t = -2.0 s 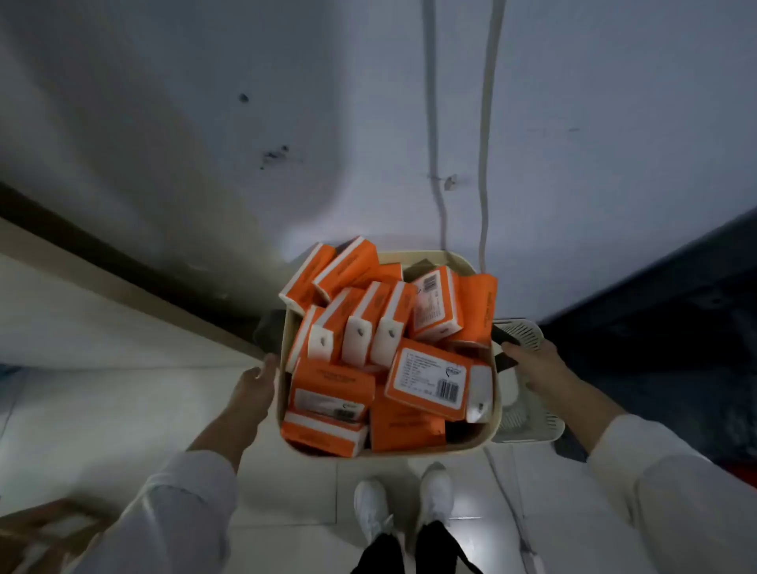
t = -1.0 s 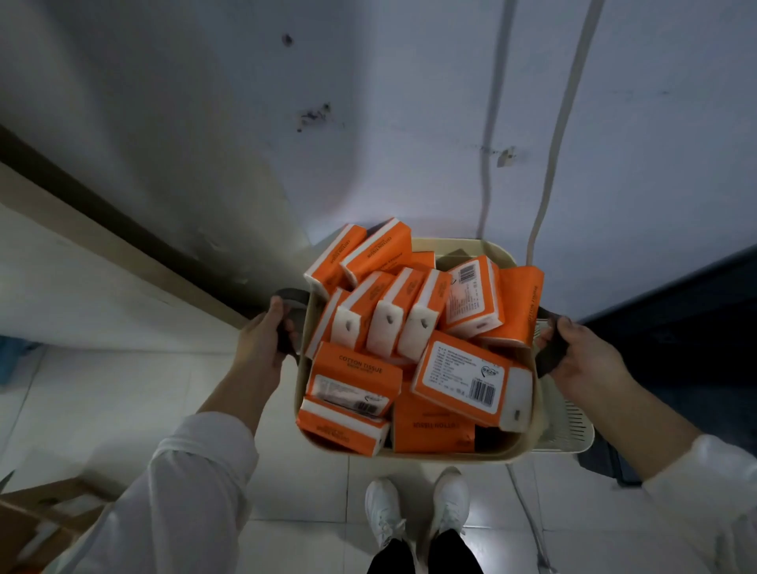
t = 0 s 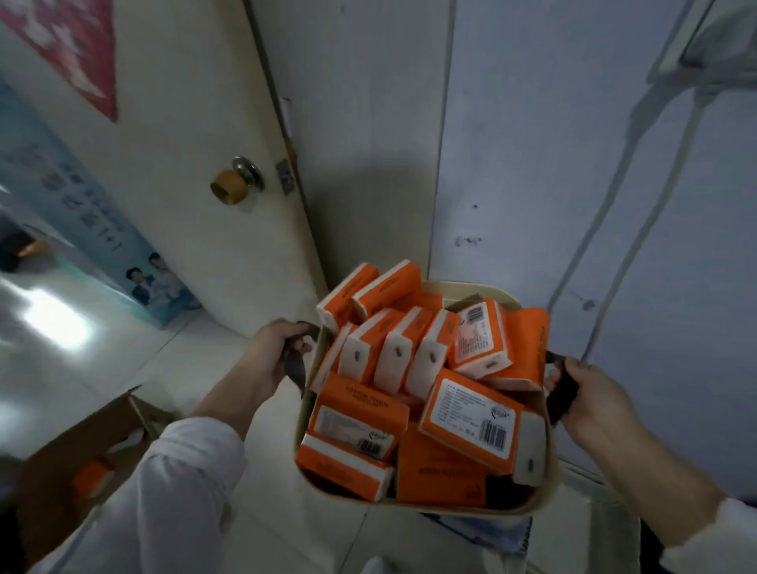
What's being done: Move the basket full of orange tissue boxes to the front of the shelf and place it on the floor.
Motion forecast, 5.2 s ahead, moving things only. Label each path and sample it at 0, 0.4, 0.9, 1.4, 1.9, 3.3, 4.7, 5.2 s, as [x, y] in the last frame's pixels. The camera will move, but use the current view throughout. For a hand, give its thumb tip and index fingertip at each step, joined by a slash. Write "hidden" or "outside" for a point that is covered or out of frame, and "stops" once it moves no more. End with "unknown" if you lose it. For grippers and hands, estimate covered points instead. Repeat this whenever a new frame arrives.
beige basket with dark handles: [428, 396] [382, 431] outside outside outside hidden hidden hidden
left hand: [304, 330]/[304, 332] [192, 436]/[187, 454] outside unknown
right hand: [564, 361]/[560, 363] [482, 320]/[477, 325] [289, 377]/[290, 391] [62, 517]/[71, 523] outside unknown

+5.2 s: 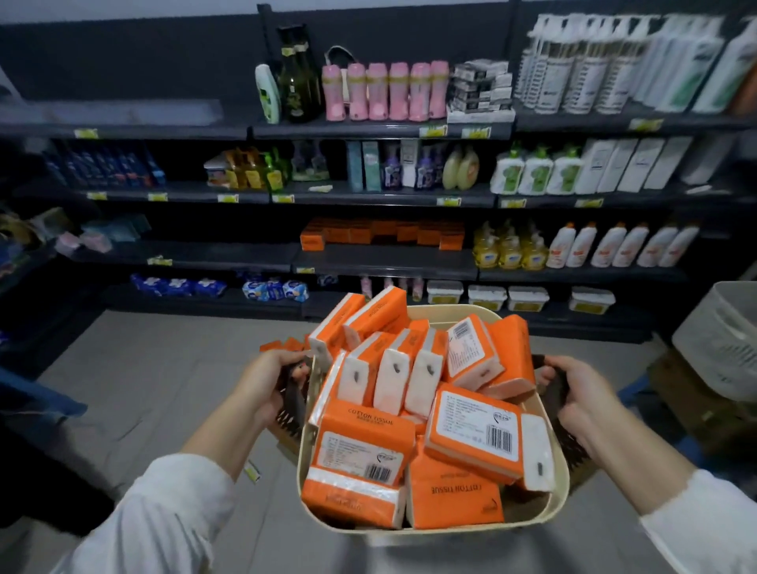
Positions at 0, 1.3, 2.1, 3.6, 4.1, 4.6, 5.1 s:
beige basket with dark handles: [431, 418] [503, 235] [526, 207] [579, 208] [544, 229] [512, 237] [481, 266]
left hand: [307, 357]/[308, 359] [438, 201]/[441, 199] [479, 170]/[481, 167] [564, 178]/[564, 175] [539, 191]/[540, 193] [507, 201]/[506, 201] [475, 231]/[472, 231]
right hand: [538, 360]/[541, 363] [575, 221]/[579, 216] [606, 207]/[608, 202] [642, 223]/[642, 216] [602, 250]/[599, 245] [560, 257]/[557, 252] [515, 289]/[517, 300]

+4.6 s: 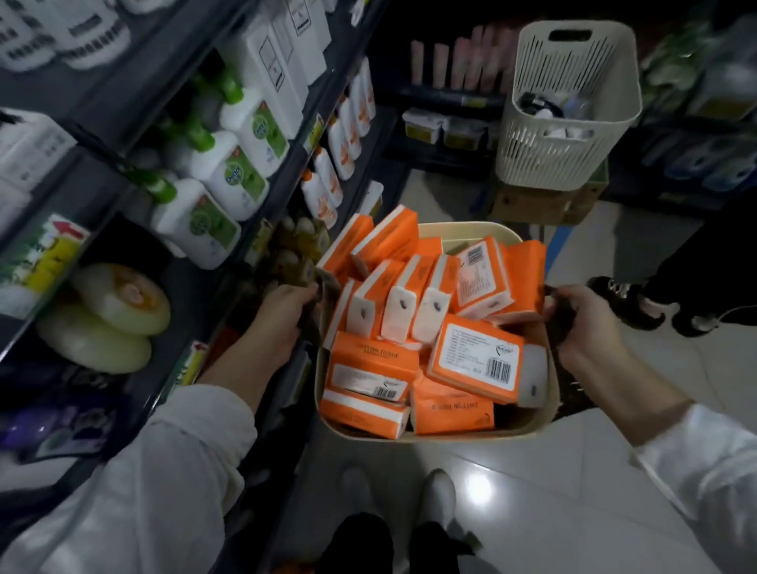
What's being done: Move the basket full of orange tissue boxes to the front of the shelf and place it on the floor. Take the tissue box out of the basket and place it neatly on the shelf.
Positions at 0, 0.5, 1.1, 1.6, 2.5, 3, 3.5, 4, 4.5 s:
beige basket with dark handles: [435, 331] [405, 379] [393, 389] [392, 372] stops
left hand: [316, 284]/[323, 290] [312, 355]/[311, 363] [327, 366]/[323, 361] [347, 358]/[344, 356] [333, 361]/[331, 360] [289, 388]/[288, 382] [226, 407]/[225, 404] [195, 433]/[190, 429] [222, 484]/[218, 479]
right hand: [550, 288]/[557, 293] [498, 360]/[494, 357] [457, 378]/[454, 381] [441, 369]/[437, 369] [432, 381]/[434, 382] [424, 377]/[423, 380] [399, 364]/[407, 335] [388, 330]/[380, 307] [370, 351]/[360, 347]

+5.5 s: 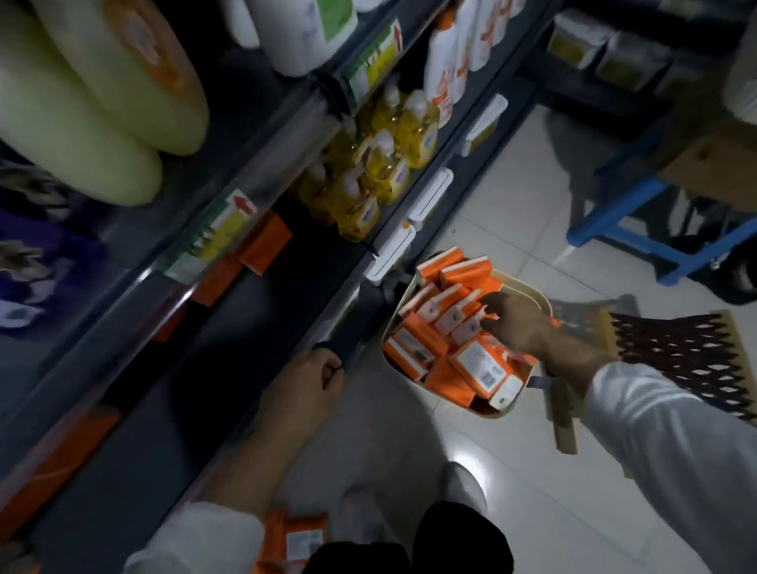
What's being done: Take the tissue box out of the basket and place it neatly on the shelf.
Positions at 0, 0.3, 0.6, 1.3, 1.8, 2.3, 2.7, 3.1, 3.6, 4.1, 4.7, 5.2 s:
orange tissue pack: [442, 303] [442, 303] [433, 309] [423, 316] [367, 387] [337, 408] [305, 450] [237, 549] outside outside outside outside
orange tissue pack: [420, 340] [420, 340] [420, 340] [420, 340] [420, 340] [412, 342] [338, 396] [263, 520] [197, 545] [112, 524] [23, 526] [25, 516]
left hand: [339, 369]/[338, 364] [362, 350]/[359, 344] [374, 349]/[369, 343] [402, 357]/[380, 323] [363, 387]/[347, 373] [330, 411]/[311, 404] [294, 444]/[279, 440] [220, 532]/[217, 508] outside outside outside outside
right hand: [479, 322]/[478, 300] [446, 309]/[444, 285] [440, 321]/[431, 291] [426, 312]/[426, 294] [401, 338]/[405, 315] [422, 350]/[431, 336] [364, 399]/[349, 380] [281, 519]/[276, 496] [213, 533]/[204, 506] [125, 509]/[110, 486] [40, 511]/[19, 483] [39, 504]/[44, 469]

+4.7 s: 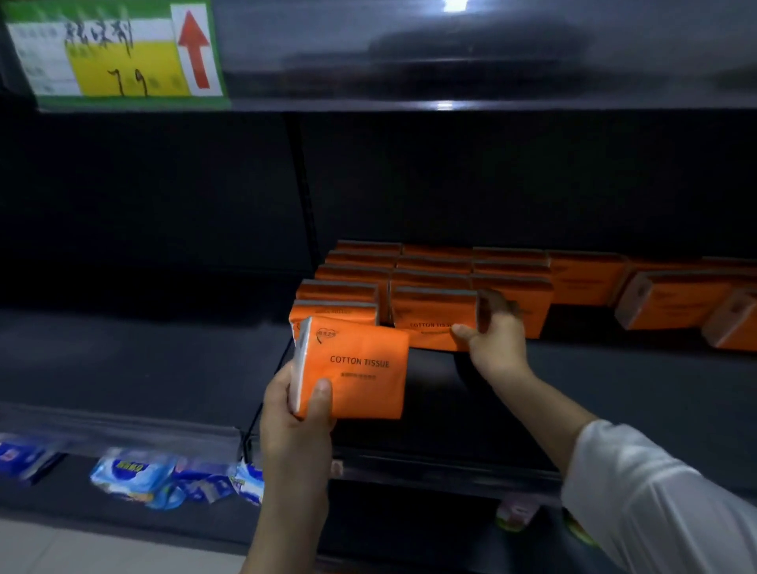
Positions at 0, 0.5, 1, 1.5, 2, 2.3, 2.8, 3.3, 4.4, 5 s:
orange tissue pack: [352, 368] [375, 376] [451, 390] [426, 333] [422, 336] [421, 337] [434, 341] stops
orange tissue pack: [435, 318] [427, 317] [427, 304] stops
left hand: [323, 376]/[311, 352] [348, 377]/[340, 355] [427, 393]/[406, 361] [340, 329]/[277, 280] [352, 345]/[336, 295] [349, 346]/[319, 287] [499, 455]/[514, 415] outside outside outside
right hand: [455, 323]/[472, 290] [446, 321]/[470, 305] [470, 389]/[456, 342] [444, 335]/[440, 296] [443, 351]/[460, 286] [440, 350]/[463, 279] [678, 499]/[689, 430] outside outside outside

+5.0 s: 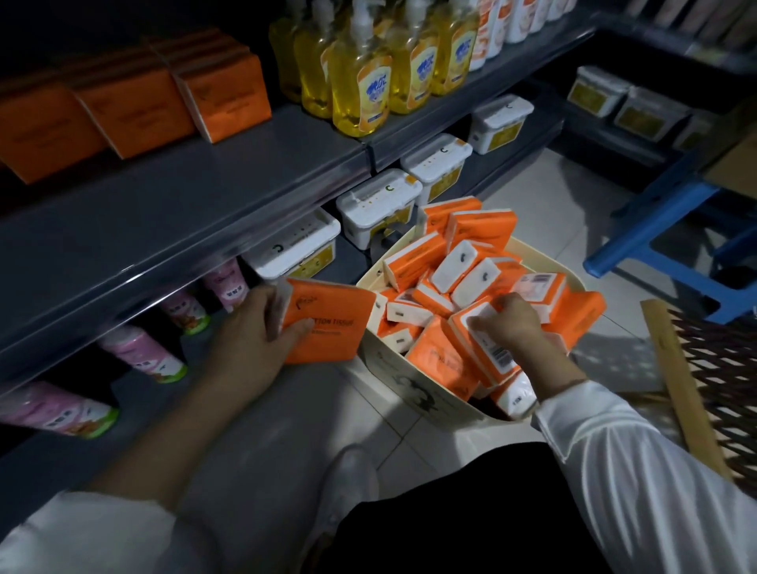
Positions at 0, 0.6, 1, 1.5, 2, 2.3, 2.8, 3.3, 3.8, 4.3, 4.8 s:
orange tissue pack: [322, 321] [307, 318] [221, 320] [82, 336] outside outside hidden hidden outside outside outside
orange tissue pack: [485, 340] [429, 298] [260, 272] [157, 295] outside outside outside outside hidden hidden hidden
left hand: [310, 318]/[286, 295] [304, 301]/[276, 300] [222, 283]/[236, 286] [73, 301]/[98, 299] outside unknown
right hand: [468, 316]/[494, 302] [420, 284]/[430, 273] [265, 332]/[258, 277] [176, 283]/[212, 216] outside outside outside outside outside outside outside

